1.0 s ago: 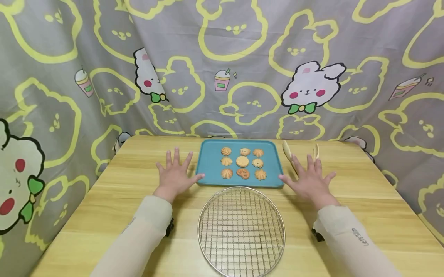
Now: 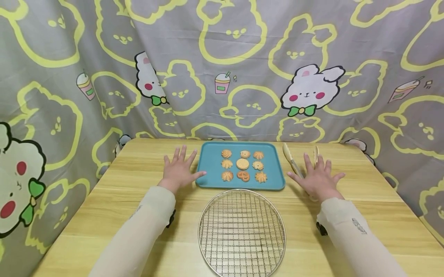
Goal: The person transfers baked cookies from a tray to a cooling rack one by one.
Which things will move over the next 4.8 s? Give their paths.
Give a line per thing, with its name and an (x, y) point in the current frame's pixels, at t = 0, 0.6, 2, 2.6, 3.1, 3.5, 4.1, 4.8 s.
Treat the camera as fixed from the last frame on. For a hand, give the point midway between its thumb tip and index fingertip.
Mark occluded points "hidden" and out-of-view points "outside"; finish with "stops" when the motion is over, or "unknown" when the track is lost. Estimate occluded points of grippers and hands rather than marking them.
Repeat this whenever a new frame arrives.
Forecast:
metal tongs with cream tips: (301, 168) (301, 168) (301, 168) (301, 167) (302, 164) (299, 161) (295, 159) (290, 161)
right hand: (299, 163) (304, 162) (308, 169) (309, 170) (307, 166) (305, 162) (299, 159) (295, 164)

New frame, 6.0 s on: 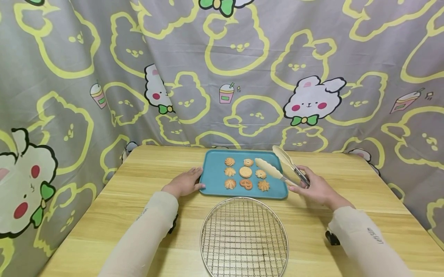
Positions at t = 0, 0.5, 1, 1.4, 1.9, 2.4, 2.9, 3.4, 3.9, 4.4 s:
metal tongs with cream tips: (287, 173) (289, 179) (290, 184) (290, 188) (290, 190) (291, 190) (292, 189) (290, 187) (285, 188) (274, 193)
golden flower-shaped cookie: (264, 185) (264, 185) (264, 185) (264, 185) (264, 185) (264, 184) (264, 183) (263, 180) (255, 181) (244, 188)
right hand: (295, 177) (297, 183) (299, 188) (300, 192) (300, 194) (300, 195) (303, 194) (303, 192) (296, 192) (284, 197)

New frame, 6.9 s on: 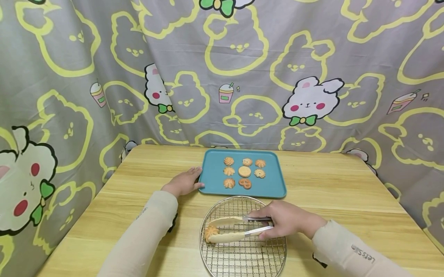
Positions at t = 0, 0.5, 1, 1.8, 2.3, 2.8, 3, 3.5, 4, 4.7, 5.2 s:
metal tongs with cream tips: (243, 228) (245, 227) (247, 221) (255, 203) (262, 189) (268, 186) stops
right hand: (253, 229) (254, 228) (255, 221) (262, 204) (270, 194) (278, 191) stops

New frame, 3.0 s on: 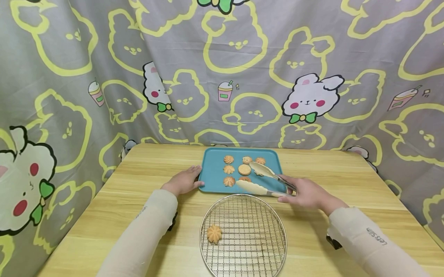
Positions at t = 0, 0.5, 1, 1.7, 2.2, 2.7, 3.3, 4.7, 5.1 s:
metal tongs with cream tips: (269, 183) (271, 185) (270, 186) (269, 185) (269, 186) (271, 184) (270, 187) (249, 205) (247, 209)
pretzel-shaped cookie: (245, 179) (245, 179) (245, 179) (245, 181) (245, 180) (245, 176) (241, 179) (219, 203) (217, 210)
right hand: (279, 188) (281, 188) (279, 189) (278, 189) (279, 190) (281, 189) (279, 191) (260, 209) (257, 212)

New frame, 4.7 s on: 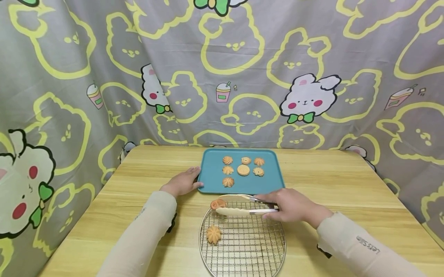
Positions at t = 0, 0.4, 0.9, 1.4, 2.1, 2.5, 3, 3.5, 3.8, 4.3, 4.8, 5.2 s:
metal tongs with cream tips: (248, 205) (246, 209) (246, 212) (247, 213) (247, 207) (248, 203) (250, 193) (252, 187) stops
pretzel-shaped cookie: (218, 204) (216, 211) (216, 214) stops
right hand: (259, 209) (256, 212) (256, 215) (255, 215) (256, 208) (256, 204) (258, 195) (260, 190) stops

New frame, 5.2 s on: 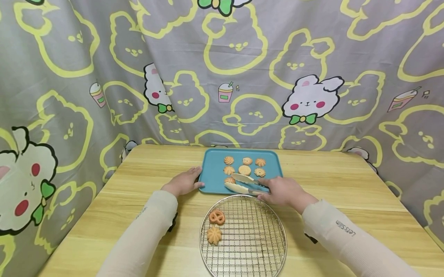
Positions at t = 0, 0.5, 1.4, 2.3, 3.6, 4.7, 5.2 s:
metal tongs with cream tips: (252, 186) (252, 186) (257, 186) (264, 196) (261, 226) (258, 245) (259, 247)
orange ridged rosette cookie: (230, 181) (230, 181) (231, 177) (234, 188) (228, 226) (224, 250) (224, 255)
right hand: (258, 189) (259, 190) (266, 190) (273, 200) (273, 229) (269, 244) (268, 247)

